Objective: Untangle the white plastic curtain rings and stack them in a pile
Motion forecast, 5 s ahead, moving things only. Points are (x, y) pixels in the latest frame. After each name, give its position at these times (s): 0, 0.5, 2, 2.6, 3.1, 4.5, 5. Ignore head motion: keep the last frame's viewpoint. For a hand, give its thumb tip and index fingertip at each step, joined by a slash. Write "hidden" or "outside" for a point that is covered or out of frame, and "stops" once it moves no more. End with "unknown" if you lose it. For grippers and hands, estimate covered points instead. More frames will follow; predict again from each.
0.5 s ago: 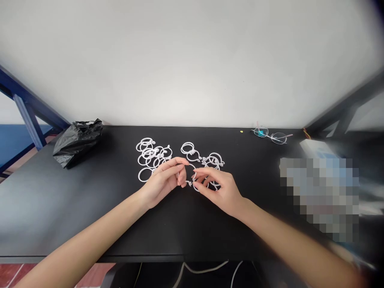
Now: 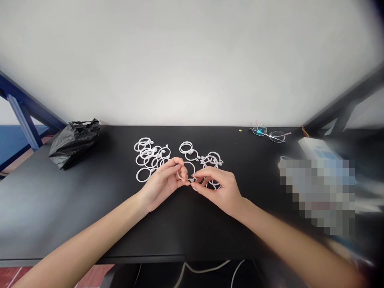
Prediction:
white plastic curtain ring: (187, 171) (186, 173) (167, 158) (164, 158) (164, 158) hidden hidden
white plastic curtain ring: hidden hidden hidden (209, 167) (208, 167) (188, 179) (192, 179)
left hand: (182, 165)/(182, 166) (186, 168)/(192, 163) (176, 161)/(169, 154) (170, 160)/(167, 153) (174, 160)/(170, 152) (188, 186)/(196, 174) (197, 191)/(196, 173)
right hand: (194, 184)/(193, 180) (200, 176)/(195, 175) (203, 172)/(199, 173) (205, 169)/(201, 167) (204, 172)/(207, 178) (193, 191)/(191, 191) (201, 176)/(196, 177)

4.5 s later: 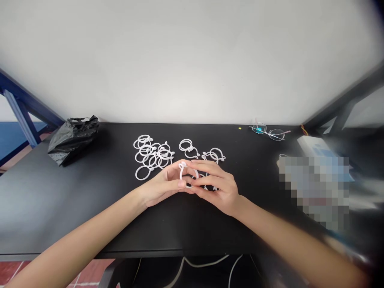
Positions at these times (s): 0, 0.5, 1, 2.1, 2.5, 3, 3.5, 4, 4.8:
white plastic curtain ring: (188, 175) (192, 176) (184, 169) (177, 161) (169, 158) (168, 161) stops
left hand: (188, 182)/(196, 171) (197, 188)/(196, 170) (190, 177)/(189, 159) (184, 166)/(180, 154) (172, 159)/(174, 152) (174, 161)/(175, 154) (177, 165)/(176, 155) (188, 175)/(189, 167) (186, 172)/(190, 165)
right hand: (192, 187)/(191, 187) (201, 173)/(196, 173) (201, 170)/(195, 169) (204, 166)/(195, 160) (199, 169)/(196, 166) (204, 166)/(197, 165) (207, 164)/(199, 166) (209, 159)/(203, 162) (207, 161)/(203, 156)

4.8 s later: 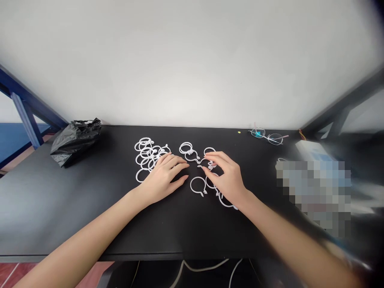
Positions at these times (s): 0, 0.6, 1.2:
white plastic curtain ring: (212, 163) (197, 180) (188, 178)
left hand: (186, 175)/(191, 168) (201, 191)/(206, 179) (196, 180)/(201, 179)
right hand: (207, 164)/(203, 159) (196, 184)/(191, 183) (199, 179)/(195, 177)

